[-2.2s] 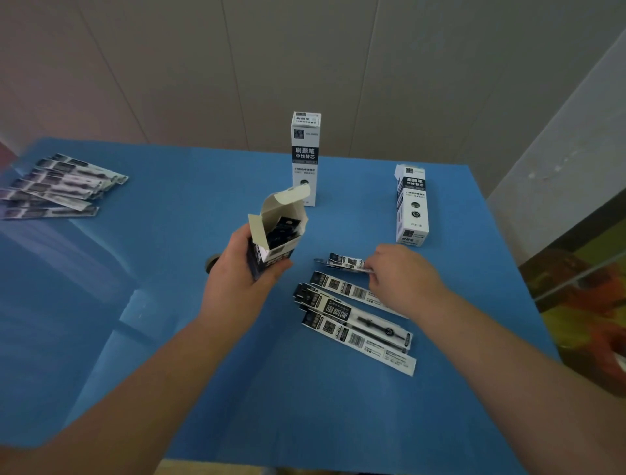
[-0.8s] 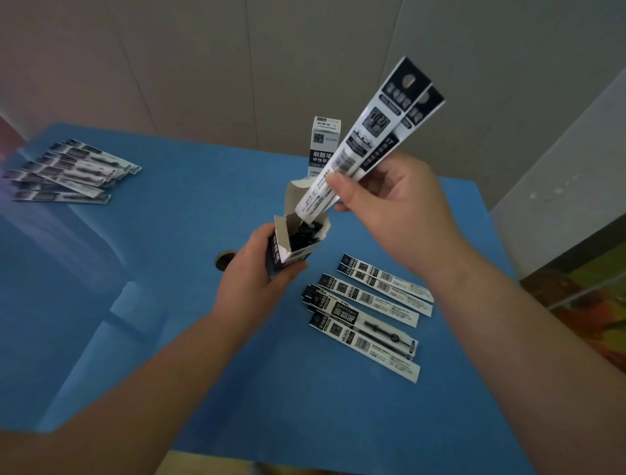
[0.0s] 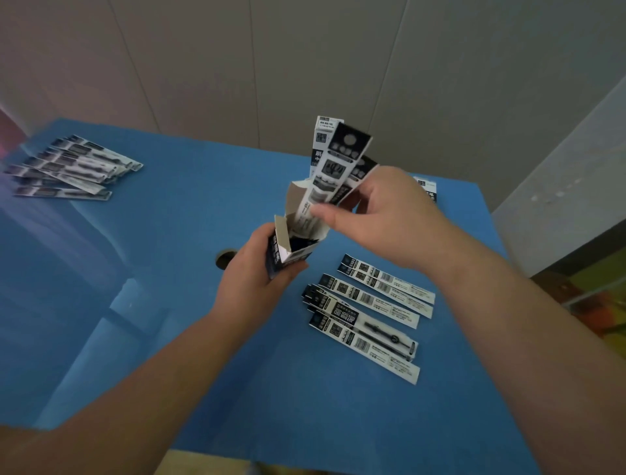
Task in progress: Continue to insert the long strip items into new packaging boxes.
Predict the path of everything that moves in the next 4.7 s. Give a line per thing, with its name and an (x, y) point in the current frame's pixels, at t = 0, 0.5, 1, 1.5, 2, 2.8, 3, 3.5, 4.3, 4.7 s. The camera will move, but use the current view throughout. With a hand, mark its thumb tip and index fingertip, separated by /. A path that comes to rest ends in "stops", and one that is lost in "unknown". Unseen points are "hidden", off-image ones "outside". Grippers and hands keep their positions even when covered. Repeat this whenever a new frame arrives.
bunch of pen refill packets: (333, 179) (363, 167) (386, 144) (354, 159) (310, 209) hidden hidden hidden hidden hidden
right hand: (311, 204)/(308, 200) (336, 188)/(333, 194) (349, 173)/(341, 175) (325, 191)/(323, 196) (311, 212)/(305, 210) (304, 211)/(297, 216) (318, 220)/(303, 236) (374, 288)/(382, 270) (385, 291)/(383, 290) (390, 290)/(383, 290)

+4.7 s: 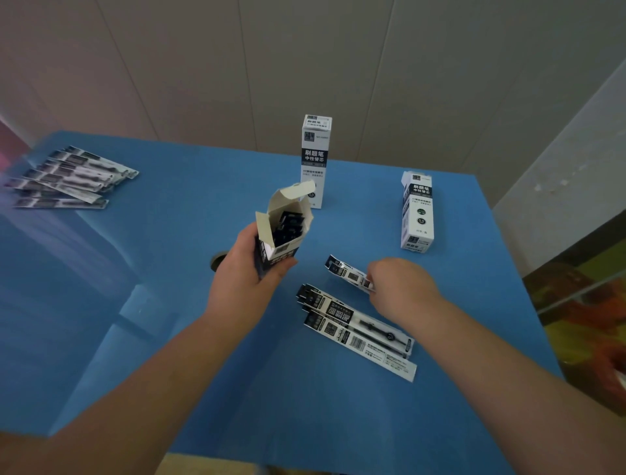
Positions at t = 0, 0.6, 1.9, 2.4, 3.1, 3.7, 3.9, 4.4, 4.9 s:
bunch of pen refill packets: (364, 281) (377, 211) (304, 210) (294, 219) hidden hidden hidden hidden hidden
bunch of pen refill packets: (355, 318) (355, 318) (355, 318) (355, 318) (355, 318) (355, 318) (365, 301) (379, 292) (372, 253)
left hand: (291, 260)/(273, 229) (293, 261)/(278, 231) (297, 264)/(279, 230) (297, 264)/(286, 238) (298, 262)/(282, 232) (299, 256)/(288, 227) (297, 261)/(279, 228) (295, 263)/(278, 232) (297, 262)/(281, 233)
right hand: (385, 287)/(378, 287) (353, 227)/(353, 221) (289, 243)/(288, 230) (287, 239)/(294, 227) (291, 221)/(290, 228) (354, 322)/(370, 287) (356, 318)/(371, 304) (373, 300)/(382, 305) (360, 274)/(367, 269)

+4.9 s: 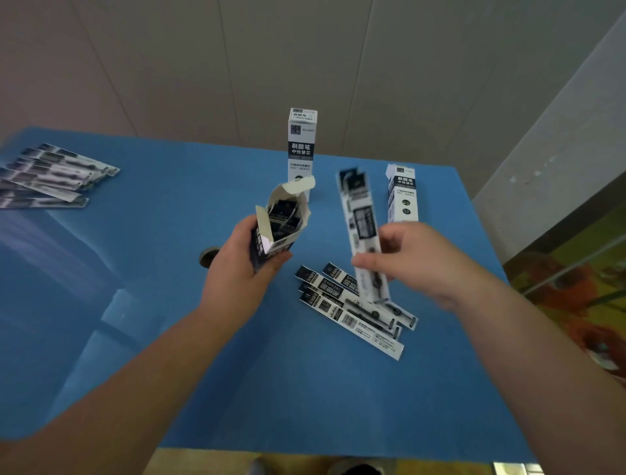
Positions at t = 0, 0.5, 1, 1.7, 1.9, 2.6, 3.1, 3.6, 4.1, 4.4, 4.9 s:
open black-and-white refill box: (278, 227) (275, 239) (277, 241) (277, 241) (279, 242) (284, 228) (283, 228) (281, 231) (277, 229) (273, 232) (278, 242)
bunch of pen refill packets: (363, 235) (325, 163) (293, 185) (283, 219) hidden hidden hidden hidden hidden hidden hidden
bunch of pen refill packets: (356, 299) (356, 299) (356, 299) (356, 299) (356, 299) (356, 299) (352, 294) (356, 283) (361, 242) (341, 154) (279, 156)
right hand: (350, 262)/(356, 256) (296, 198)/(303, 197) (275, 221)/(287, 210) (289, 222)/(285, 220) (296, 228)/(300, 239) (340, 303)/(366, 298) (349, 308)/(362, 297) (355, 298)/(352, 282) (362, 253)/(371, 260) (339, 189)/(343, 183) (279, 193)/(283, 191)

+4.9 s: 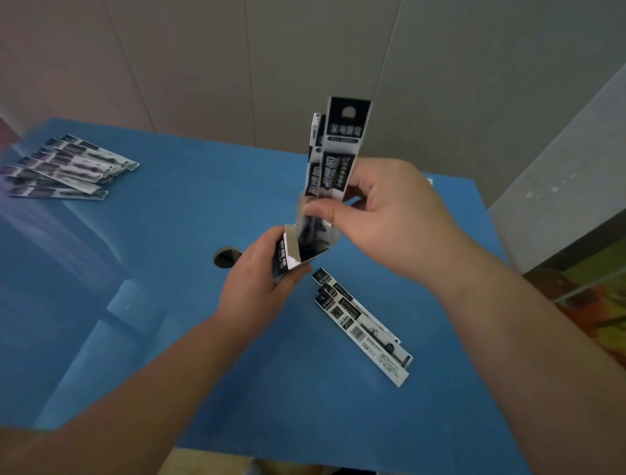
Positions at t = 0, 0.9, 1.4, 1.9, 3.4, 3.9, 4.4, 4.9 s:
bunch of pen refill packets: (333, 171) (329, 228) hidden hidden hidden hidden hidden hidden
bunch of pen refill packets: (364, 318) (364, 318) (364, 318) (357, 316) (370, 203) (390, 175) (374, 179) (367, 162)
left hand: (307, 266)/(295, 240) (307, 269)/(298, 240) (305, 262)/(288, 229) (303, 261)/(292, 230) (308, 266)/(297, 241) (304, 265)/(290, 235) stops
right hand: (307, 201)/(310, 198) (312, 232)/(319, 239) (358, 205)/(359, 213) (348, 319)/(360, 308) (328, 224)/(330, 223) (357, 194)/(370, 199) (341, 197)/(348, 206) (338, 176)/(347, 193)

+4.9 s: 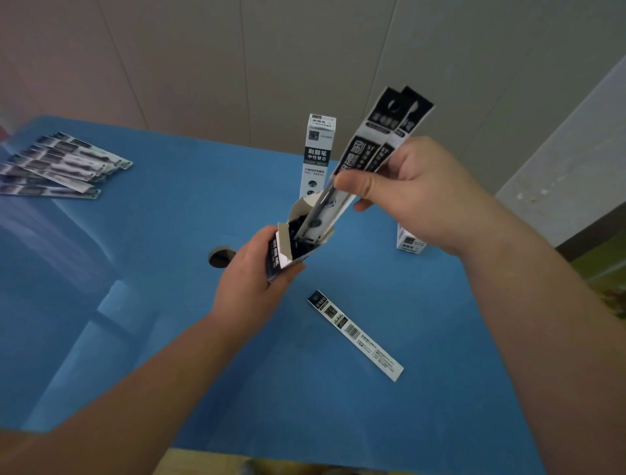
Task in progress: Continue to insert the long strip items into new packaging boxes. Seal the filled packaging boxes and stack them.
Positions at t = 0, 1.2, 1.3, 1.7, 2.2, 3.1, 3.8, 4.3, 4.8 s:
open black-and-white refill box: (292, 243) (294, 245) (294, 246) (296, 246) (296, 245) (296, 233) (384, 210) (377, 220) (377, 220)
bunch of pen refill packets: (364, 162) (331, 233) (321, 237) hidden hidden hidden hidden hidden hidden
left hand: (299, 263)/(289, 237) (301, 265)/(290, 235) (303, 265)/(293, 237) (305, 266)/(295, 235) (307, 267)/(294, 234) (311, 255)/(296, 224) (392, 226)/(392, 204) (360, 253)/(331, 206) (262, 255)/(252, 211)
right hand: (335, 176)/(343, 192) (314, 235)/(299, 236) (314, 238)/(300, 242) (325, 231)/(323, 241) (323, 237)/(323, 238) (350, 208)/(354, 202) (426, 282)/(430, 265) (412, 271)/(415, 246) (350, 269)/(358, 237)

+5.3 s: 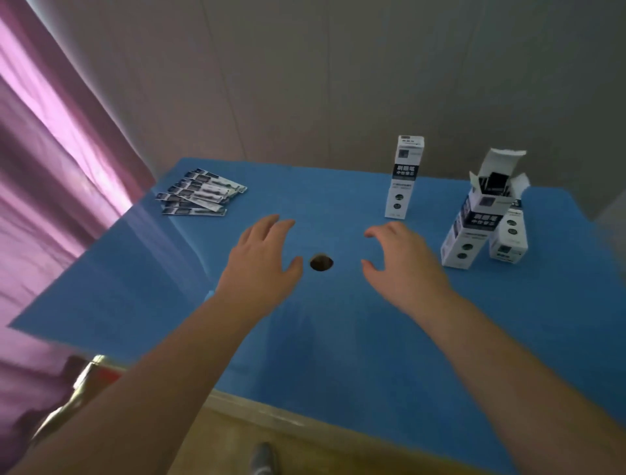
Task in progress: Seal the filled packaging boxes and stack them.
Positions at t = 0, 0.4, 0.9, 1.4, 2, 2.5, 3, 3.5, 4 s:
thick bundle of pen refill packets: (193, 201) (193, 201) (193, 201) (201, 198) (196, 203) (189, 209) (185, 204) (211, 218) (329, 257)
left hand: (297, 257)/(287, 220) (207, 235)/(205, 204) (184, 225)/(192, 191) (198, 209)/(206, 195) (194, 207)/(202, 203) (185, 212)/(195, 209) (196, 209)/(185, 209) (217, 224)/(212, 225) (340, 262)/(333, 267)
right hand: (363, 256)/(366, 230) (274, 235)/(280, 213) (231, 217)/(239, 199) (241, 218)/(252, 202) (242, 222)/(253, 206) (242, 222)/(254, 207) (255, 228)/(267, 213) (297, 240)/(309, 224) (426, 284)/(431, 260)

